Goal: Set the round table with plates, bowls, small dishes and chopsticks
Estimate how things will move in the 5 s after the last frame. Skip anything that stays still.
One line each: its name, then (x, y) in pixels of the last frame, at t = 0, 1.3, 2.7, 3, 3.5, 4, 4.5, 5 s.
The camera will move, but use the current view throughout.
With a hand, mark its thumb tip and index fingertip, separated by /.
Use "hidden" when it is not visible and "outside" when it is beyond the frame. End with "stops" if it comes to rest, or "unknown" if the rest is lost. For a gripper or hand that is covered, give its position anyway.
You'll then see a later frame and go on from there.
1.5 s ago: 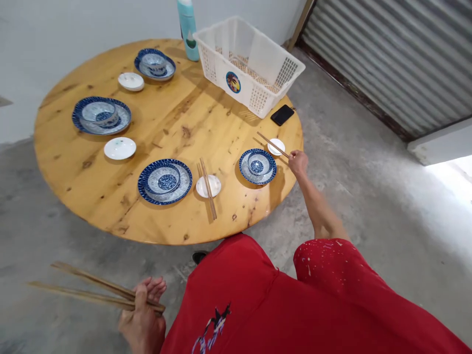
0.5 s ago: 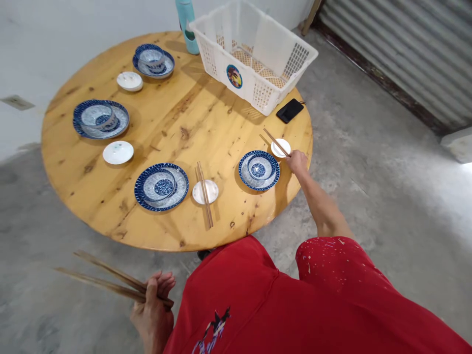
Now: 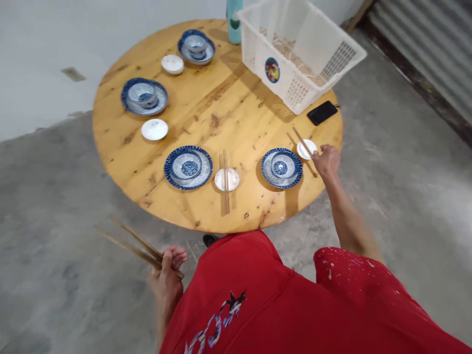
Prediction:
pair of wooden chopsticks: (146, 244) (113, 266) (110, 270) (101, 255) (71, 280) (120, 218) (59, 197) (28, 158)
pair of wooden chopsticks: (138, 252) (101, 274) (100, 280) (90, 261) (70, 284) (17, 292) outside outside
left hand: (173, 249)/(174, 251) (141, 268)/(148, 266) (138, 269)/(146, 266) (124, 269)/(144, 260) (88, 300)/(126, 287) (39, 302)/(79, 287) outside/(1, 238) outside
right hand: (314, 153)/(317, 149) (216, 202)/(220, 207) (225, 201)/(228, 208) (171, 225)/(179, 227) (45, 306)/(82, 292) (111, 212)/(132, 211) (54, 186)/(72, 194) (26, 149)/(43, 159)

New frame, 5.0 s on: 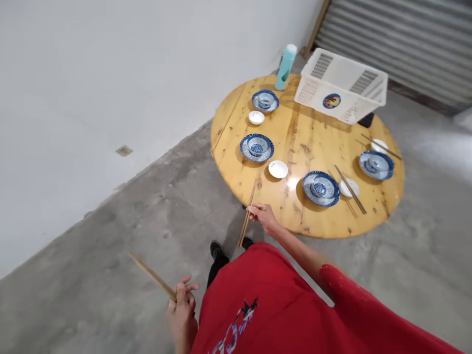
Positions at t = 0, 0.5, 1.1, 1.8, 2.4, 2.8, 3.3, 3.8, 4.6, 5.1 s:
pair of wooden chopsticks: (248, 214) (260, 205) (277, 169) stops
pair of wooden chopsticks: (158, 280) (156, 197) (195, 131) (215, 120) (213, 110) (225, 113) (233, 105) (242, 102) (252, 107) (252, 108)
left hand: (183, 279)/(189, 278) (170, 212)/(175, 217) (198, 149)/(198, 158) (212, 136)/(211, 144) (210, 127)/(210, 134) (220, 127)/(219, 137) (226, 122)/(224, 134) (225, 109)/(224, 117) (237, 107)/(236, 111) (238, 108)/(237, 112)
right hand: (247, 207)/(249, 213) (261, 200)/(262, 207) (276, 168)/(276, 171) (277, 169)/(274, 174) (276, 169)/(277, 174) (277, 155)/(279, 161) (231, 107)/(230, 116) (247, 105)/(247, 113) (268, 117)/(269, 115) (269, 119)/(268, 118)

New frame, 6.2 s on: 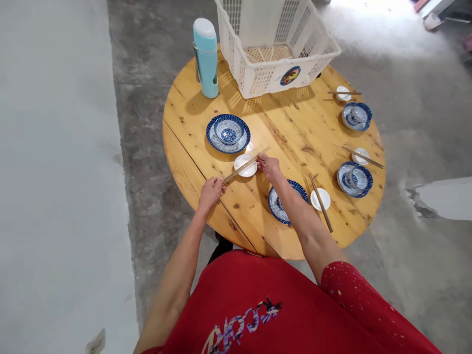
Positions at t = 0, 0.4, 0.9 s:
left hand: (223, 178)/(223, 186) (211, 182)/(212, 187) (195, 230)/(199, 230)
right hand: (259, 153)/(260, 157) (264, 157)/(267, 159) (263, 220)/(261, 223)

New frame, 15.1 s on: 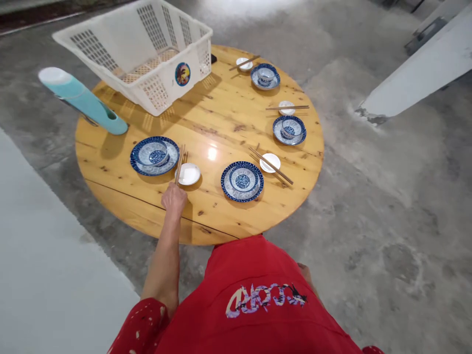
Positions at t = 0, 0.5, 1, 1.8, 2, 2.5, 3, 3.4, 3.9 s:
pair of wooden chopsticks: (273, 166) (273, 166) (271, 170) (272, 181) (272, 183) (286, 188) (402, 228) outside (456, 157)
pair of wooden chopsticks: (178, 170) (202, 176) (249, 178) (266, 180) (267, 182) (280, 186) (396, 225) outside (443, 160)
left hand: (178, 190)/(177, 188) (208, 197)/(212, 198) (254, 194)/(256, 200) (272, 194)/(273, 196) (273, 197)/(274, 201) (281, 203)/(281, 210) (367, 240)/(361, 245) (371, 198)/(377, 212) (369, 161)/(380, 170)

